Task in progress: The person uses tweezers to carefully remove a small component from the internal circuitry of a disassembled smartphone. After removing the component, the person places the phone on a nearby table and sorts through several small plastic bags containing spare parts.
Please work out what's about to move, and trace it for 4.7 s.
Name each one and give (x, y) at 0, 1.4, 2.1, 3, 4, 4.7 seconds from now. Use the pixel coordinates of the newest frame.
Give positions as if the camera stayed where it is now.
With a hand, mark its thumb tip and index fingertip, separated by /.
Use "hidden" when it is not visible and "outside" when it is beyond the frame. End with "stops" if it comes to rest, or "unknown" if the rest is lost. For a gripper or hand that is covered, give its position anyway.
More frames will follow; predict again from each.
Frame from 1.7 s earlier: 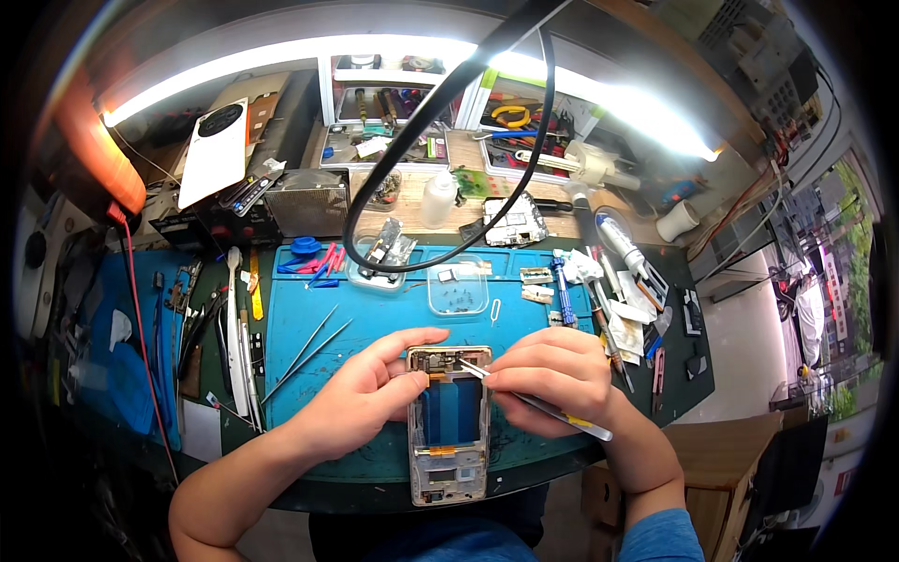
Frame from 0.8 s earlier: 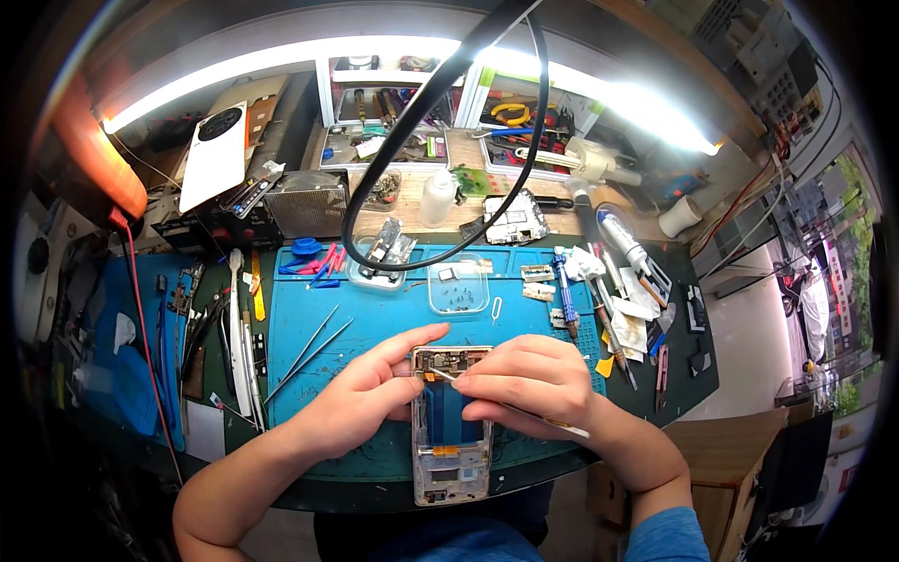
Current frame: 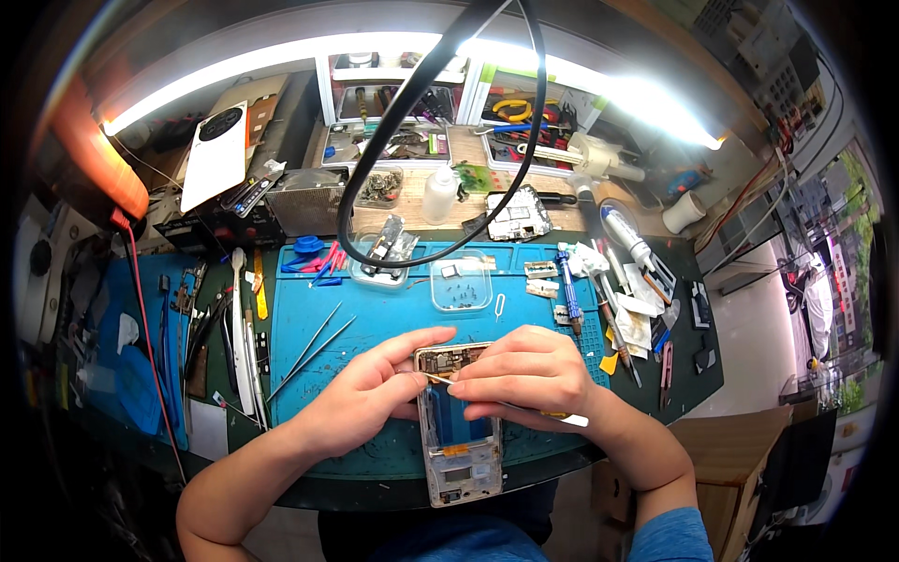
slim metal tool with yellow band: (506, 400) (519, 409) (528, 398) (533, 389) (513, 404) (519, 394)
left hand: (426, 376)/(447, 331) (412, 367)/(446, 333) (414, 359)/(445, 339) (414, 359)/(442, 336) (404, 364)/(441, 336) (432, 387)/(450, 336)
right hand: (469, 415)/(462, 391) (487, 416)/(477, 396) (492, 412)/(489, 382) (491, 403)/(490, 374) (483, 415)/(473, 391) (481, 422)/(475, 379)

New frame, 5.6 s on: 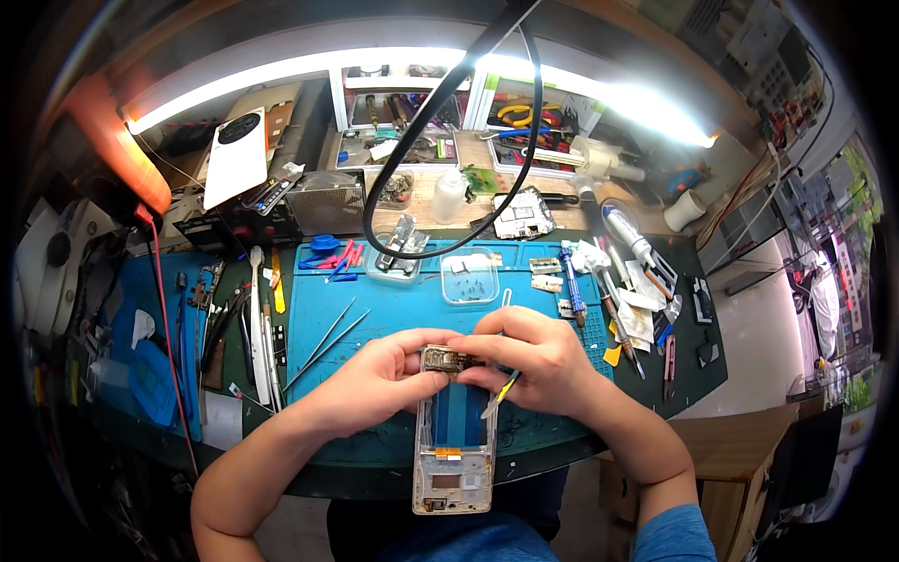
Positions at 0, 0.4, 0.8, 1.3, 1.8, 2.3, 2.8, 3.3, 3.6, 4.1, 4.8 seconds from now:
disassembled smartphone frame: (457, 429) (454, 432) (417, 427) stops
slim metal tool with yellow band: (510, 382) (489, 401) (496, 368) (501, 359) (496, 360) (495, 362) (495, 362) (494, 366) (489, 368) (492, 368) (500, 359)
left hand: (446, 376)/(459, 340) (451, 382)/(459, 341) (447, 380)/(450, 355) (436, 371)/(438, 360) (441, 371)/(432, 362) (437, 373)/(430, 361) (440, 364)/(438, 350) (436, 373)/(433, 364) (437, 370)/(430, 362) (435, 376)/(432, 364) (447, 371)/(436, 357)
right hand: (469, 375)/(465, 350) (467, 372)/(463, 356) (468, 356)/(465, 332) (470, 363)/(473, 346) (466, 361)/(480, 344) (465, 365)/(478, 347) (469, 364)/(479, 347) (462, 364)/(478, 352) (463, 372)/(470, 352) (465, 371)/(470, 350) (473, 364)/(476, 345)

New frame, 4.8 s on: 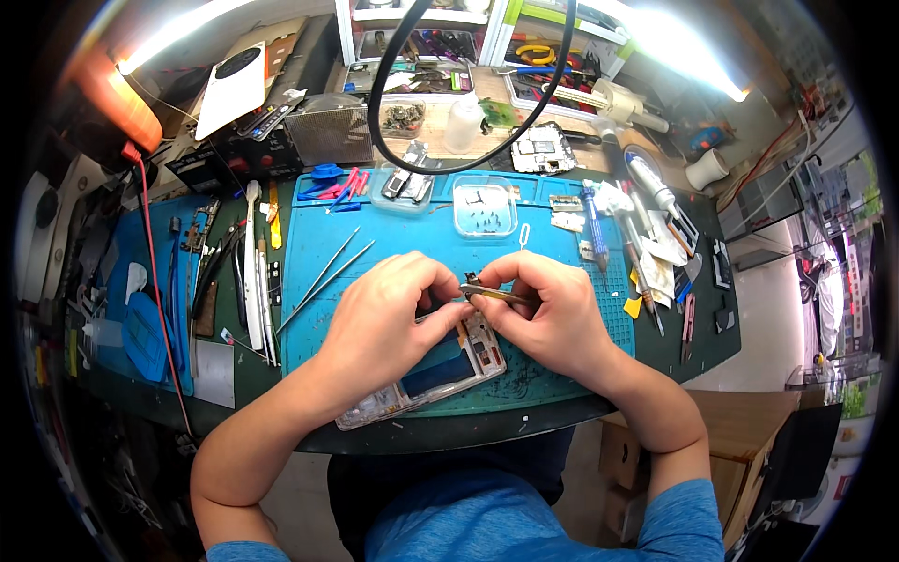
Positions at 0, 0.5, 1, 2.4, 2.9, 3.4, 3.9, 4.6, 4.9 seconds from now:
disassembled smartphone frame: (424, 375) (424, 375) (424, 375) (426, 351) (418, 344) (414, 338) stops
slim metal tool with yellow band: (517, 299) (521, 294) (532, 287) (570, 293) (550, 281) (527, 268) (529, 260) hidden hidden
small circuit board: (469, 284) (473, 283) (482, 269) (488, 221) stops
left hand: (458, 312)/(446, 296) (458, 304)/(452, 291) (460, 303)/(452, 293) (439, 400)/(439, 307) (417, 393)/(454, 306) (413, 385)/(450, 300) (401, 385)/(449, 297) (405, 377)/(454, 292) (406, 378)/(454, 291)
right hand: (487, 304)/(490, 284) (487, 300)/(495, 283) (498, 283)/(502, 268) (566, 295)/(565, 281) (517, 293)/(512, 273) (514, 329)/(499, 312) (523, 316)/(504, 296) (497, 299)/(502, 294) (497, 299)/(502, 293)

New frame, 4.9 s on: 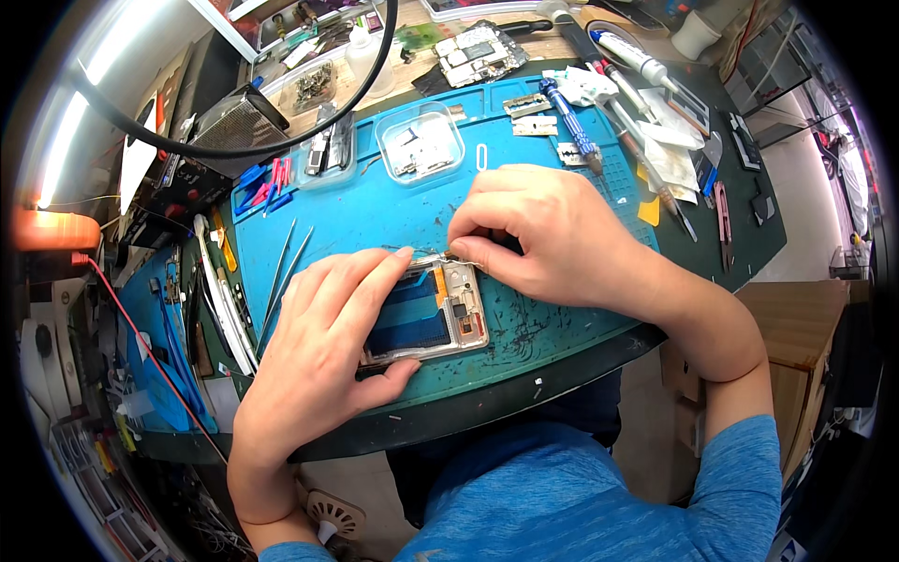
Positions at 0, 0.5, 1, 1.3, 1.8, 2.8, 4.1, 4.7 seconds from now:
disassembled smartphone frame: (391, 315) (390, 313) (388, 315) (389, 316) (391, 317) (378, 319) (319, 440) (351, 506)
slim metal tool with yellow band: hidden hidden (495, 181) (498, 183) (519, 191) (542, 212) (553, 257) (553, 257)
right hand: (468, 247)/(473, 238) (480, 234)/(483, 228) (508, 263)/(469, 250) (506, 272)/(472, 258) (511, 280)/(478, 263) (524, 234)/(491, 216) (350, 477)/(334, 454) (370, 532)/(360, 520)

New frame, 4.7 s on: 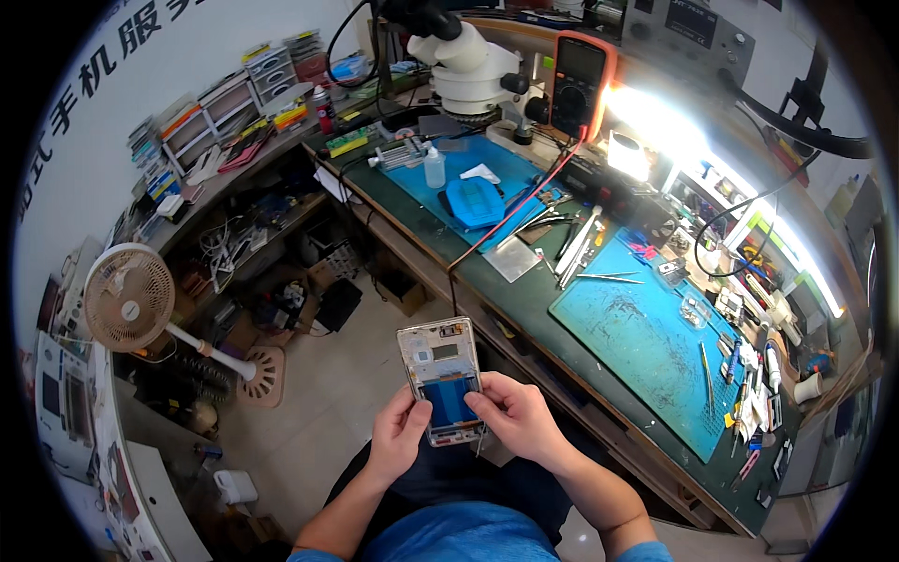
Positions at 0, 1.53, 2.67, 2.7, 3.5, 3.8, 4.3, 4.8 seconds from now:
disassembled smartphone frame: (442, 382) (138, 503) (106, 515) (107, 515) (117, 490) (106, 495) hidden hidden
right hand: (467, 399)/(462, 390) (140, 488)/(141, 488) (107, 498)/(110, 498) (108, 498)/(110, 498) (123, 471)/(126, 470) (113, 476)/(116, 475) unknown

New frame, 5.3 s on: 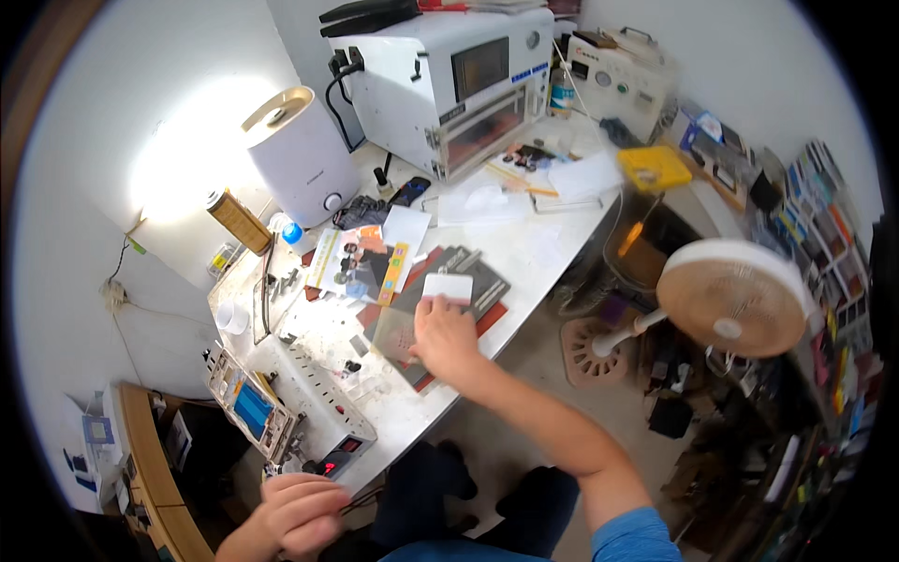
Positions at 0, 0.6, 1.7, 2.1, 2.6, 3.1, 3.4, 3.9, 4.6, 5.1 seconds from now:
beige perforated silicone mat: (398, 339) (501, 242) stops
printed card with yellow stripes: (358, 266) (358, 266) (444, 318) (432, 314) stops
white sheet with orange stickers: (405, 229) (405, 229) (405, 229) (384, 249) (398, 255) (407, 234) (389, 261) (418, 372) (441, 362) (482, 440)
clear plastic film with white tabs: hidden hidden (365, 300) (367, 310) (357, 308) (329, 343) (370, 367) (366, 413) (384, 401) (457, 484)
clear plastic film with black label: hidden hidden (354, 261) (354, 261) (354, 261) (354, 261) (354, 261) (355, 264) (356, 269) (414, 370)
left hand: (351, 521)/(354, 519) (475, 456)/(449, 418) (390, 317)/(324, 299) (376, 325)/(359, 315) (352, 317)/(348, 311) (333, 343)/(324, 343) (371, 369)/(361, 368) (391, 378)/(385, 381) (412, 369)/(418, 365) (470, 442)/(466, 435)
right hand: (419, 341)/(432, 317) (425, 262)/(435, 231) (492, 301)/(482, 293) (375, 242)/(368, 215) (401, 253)/(389, 242) (400, 221)/(395, 224) (380, 254)/(372, 258) (392, 309)/(386, 288) (415, 230)/(393, 223) (442, 348)/(422, 354)

